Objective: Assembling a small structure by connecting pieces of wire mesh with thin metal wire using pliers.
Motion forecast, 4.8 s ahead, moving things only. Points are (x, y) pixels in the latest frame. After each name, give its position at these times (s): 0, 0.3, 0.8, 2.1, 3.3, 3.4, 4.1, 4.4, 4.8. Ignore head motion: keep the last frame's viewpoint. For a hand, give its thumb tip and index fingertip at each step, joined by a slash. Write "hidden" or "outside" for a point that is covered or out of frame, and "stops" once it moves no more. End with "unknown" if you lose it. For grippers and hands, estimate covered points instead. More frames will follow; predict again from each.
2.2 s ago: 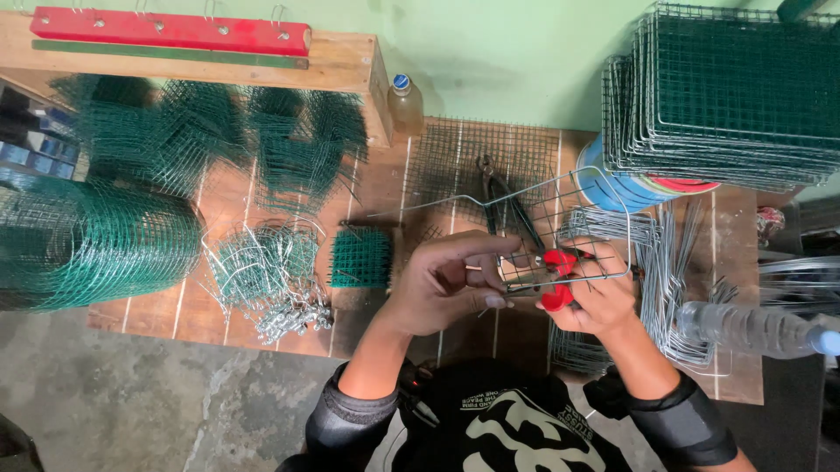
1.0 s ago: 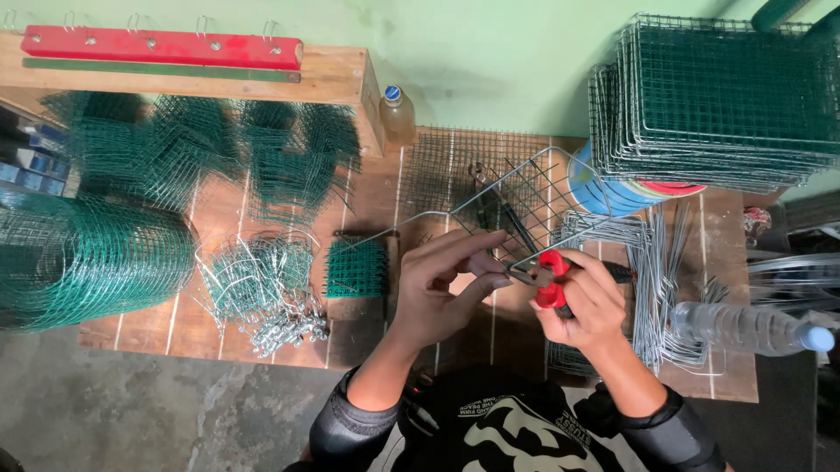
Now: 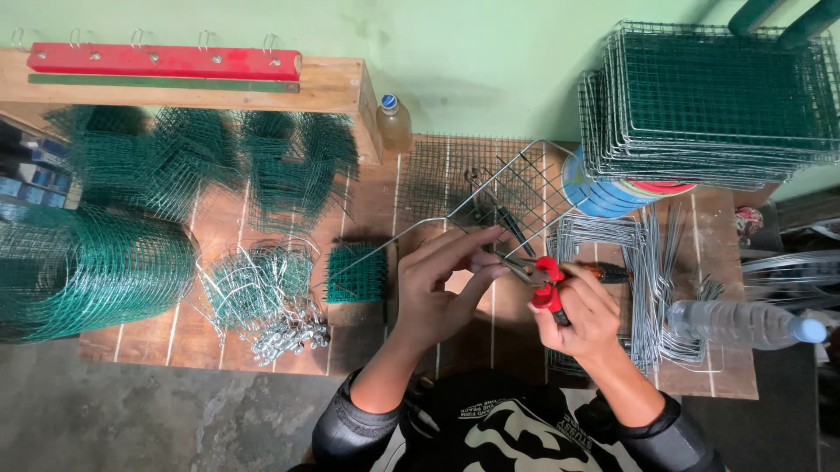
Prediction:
red-handled long-nose pliers: (541, 279) (545, 284) (551, 297) (555, 329) (579, 301) (577, 297) (583, 291) (566, 280) (581, 251)
bent wire frame with green mesh piece: (514, 203) (519, 209) (538, 218) (560, 310) (602, 271) (601, 262) (577, 230) (562, 206) (523, 166)
left hand: (503, 268)/(498, 228) (508, 279)/(503, 235) (505, 302)/(506, 244) (487, 358)/(521, 300) (554, 346)/(564, 287) (556, 336)/(564, 278) (555, 284)/(559, 247) (540, 263)/(551, 228) (507, 237)/(509, 193)
right hand: (535, 293)/(552, 289) (537, 301)/(552, 294) (549, 305)/(562, 301) (550, 337)/(570, 333) (556, 316)/(573, 288) (557, 317)/(580, 286) (565, 314)/(602, 297) (562, 305)/(578, 297) (581, 268)/(574, 251)

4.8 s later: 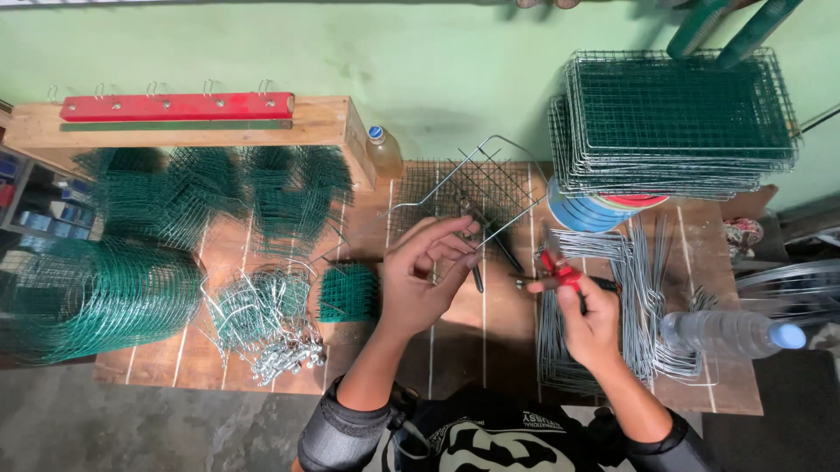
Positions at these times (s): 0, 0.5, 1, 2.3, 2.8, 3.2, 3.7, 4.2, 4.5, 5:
red-handled long-nose pliers: (558, 271) (616, 203) (585, 233) (528, 264) (525, 261) (524, 266) (524, 268) (536, 276) (535, 276) (542, 273)
bent wire frame with green mesh piece: (480, 194) (516, 224) (489, 245) (441, 218) (440, 213) (441, 215) (444, 218) (445, 248) (443, 240) (460, 243)
left hand: (473, 259)/(468, 219) (488, 271)/(455, 231) (511, 281)/(519, 244) (470, 243)/(460, 211) (463, 240)/(457, 210) (464, 241)/(457, 214) (469, 242)/(462, 217) (471, 252)/(472, 234) (467, 260)/(462, 234) (477, 281)/(481, 244)
right hand: (558, 288)/(551, 271) (559, 241)/(593, 258) (551, 256)/(579, 277) (532, 278)/(522, 279) (536, 278)/(517, 277) (534, 281)/(521, 290) (535, 287)/(527, 302) (543, 293)/(551, 300) (542, 299)/(543, 294) (534, 297)/(551, 278)

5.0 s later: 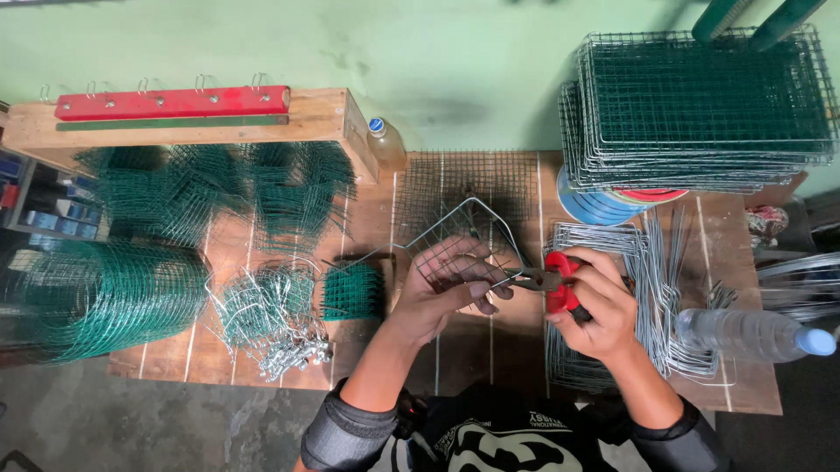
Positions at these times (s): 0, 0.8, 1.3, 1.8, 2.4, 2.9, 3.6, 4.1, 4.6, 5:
bent wire frame with green mesh piece: (462, 249) (470, 254) (459, 256) (461, 266) (467, 271) (467, 288) (455, 243) (489, 269) (488, 268) (464, 250)
left hand: (480, 289)/(484, 250) (490, 297)/(496, 258) (485, 282)/(485, 251) (491, 282)/(500, 266) (498, 283)/(506, 265) (498, 281)/(504, 271) (470, 279)/(470, 237) (486, 306)/(506, 256) (490, 302)/(510, 254) (480, 274)/(485, 245)
right hand: (540, 306)/(560, 285) (526, 306)/(543, 288) (518, 310)/(535, 285) (520, 324)/(539, 295) (537, 330)/(549, 311) (545, 321)/(552, 312) (538, 305)/(552, 297) (542, 295)/(562, 282) (547, 297)/(566, 281) (542, 309)/(548, 292)

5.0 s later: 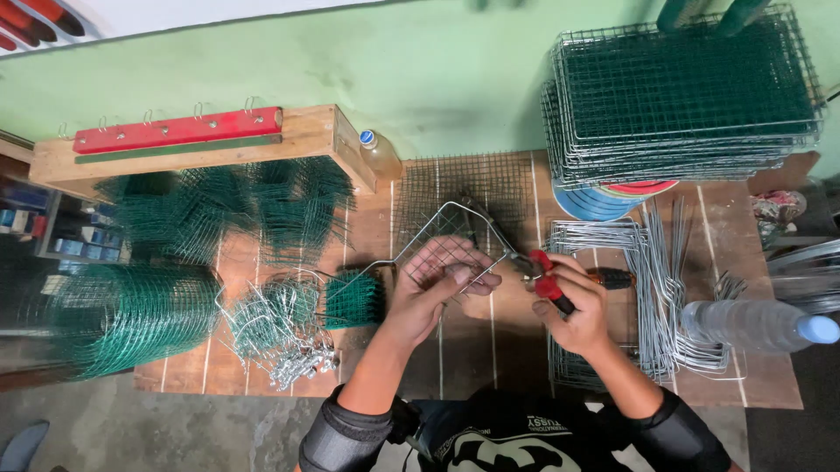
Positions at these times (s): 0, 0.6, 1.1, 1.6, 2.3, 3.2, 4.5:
red-handled long-nose pliers: (538, 273) (551, 232) (575, 225) (535, 243) (567, 269) (509, 285) (519, 305)
bent wire frame with green mesh piece: (449, 252) (494, 285) (530, 289) (522, 302) (431, 212) (427, 220) (446, 236)
left hand: (465, 275)/(469, 246) (503, 308)/(510, 285) (487, 295)/(483, 282) (478, 327)/(515, 313) (464, 263)/(450, 228) (443, 255)/(408, 217) (460, 261)/(460, 247)
right hand: (533, 307)/(539, 290) (527, 259)/(555, 280) (555, 249)/(568, 255) (529, 271)/(544, 260) (526, 282)/(542, 279) (522, 298)/(520, 293) (561, 321)/(539, 304)

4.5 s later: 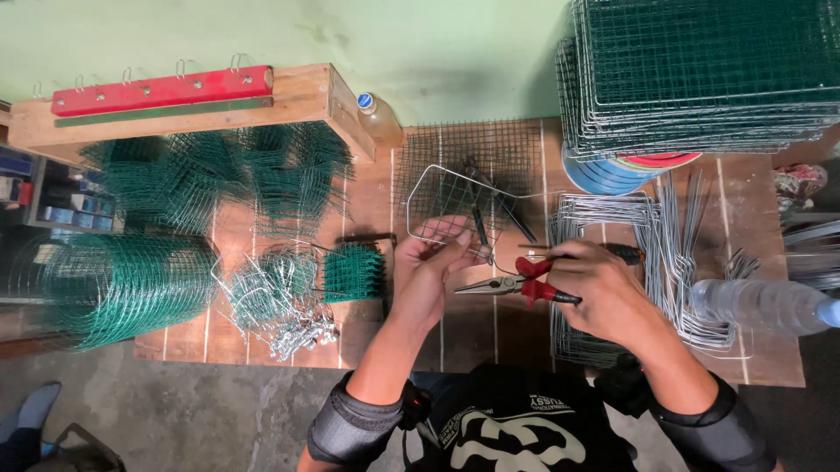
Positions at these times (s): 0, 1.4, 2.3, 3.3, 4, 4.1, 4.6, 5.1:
red-handled long-nose pliers: (524, 282) (538, 255) (565, 251) (505, 242) (529, 236) stops
bent wire frame with green mesh piece: (449, 210) (423, 206) (417, 205) (379, 214) (383, 191) stops
left hand: (464, 236)/(463, 221) (447, 230)/(435, 214) (450, 233)/(428, 210) (427, 218)/(388, 198) (431, 216)/(416, 190) (432, 214)/(416, 189) (435, 216)/(413, 195) (438, 219)/(414, 198)
right hand: (567, 299)/(544, 281) (540, 286)/(553, 264) (548, 270)/(573, 258) (499, 277)/(513, 261) (527, 270)/(532, 247) (527, 271)/(531, 250) (522, 276)/(531, 255) (520, 274)/(528, 253)

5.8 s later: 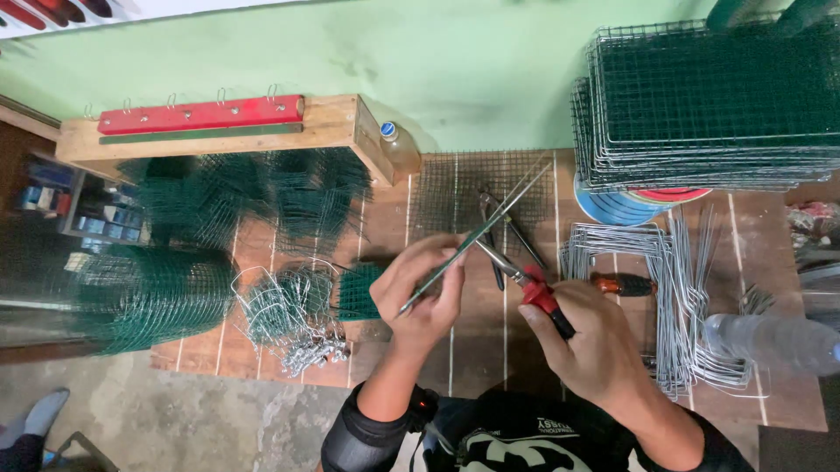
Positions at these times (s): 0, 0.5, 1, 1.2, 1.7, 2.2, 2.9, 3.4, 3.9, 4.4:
red-handled long-nose pliers: (530, 286) (525, 293) (535, 280) (539, 275) (540, 277) (540, 287) (538, 291) (541, 304) (556, 318) (568, 320)
bent wire frame with green mesh piece: (444, 266) (447, 282) (405, 240) (411, 236) (420, 238) (427, 246) (432, 277) (471, 332) (492, 375) (498, 386)
left hand: (457, 253)/(447, 248) (447, 276)/(450, 263) (454, 273)/(434, 245) (457, 273)/(440, 243) (460, 278)/(448, 249) (470, 286)/(456, 257) (469, 284)/(449, 276) (459, 304)/(470, 304) (496, 350)/(497, 344) (498, 367)/(497, 363)
right hand: (526, 310)/(534, 301) (522, 319)/(520, 306) (526, 305)/(541, 283) (532, 301)/(547, 277) (532, 304)/(551, 279) (527, 309)/(548, 290) (527, 316)/(544, 304) (537, 332)/(545, 321) (550, 330)/(568, 321) (545, 325)/(569, 304)

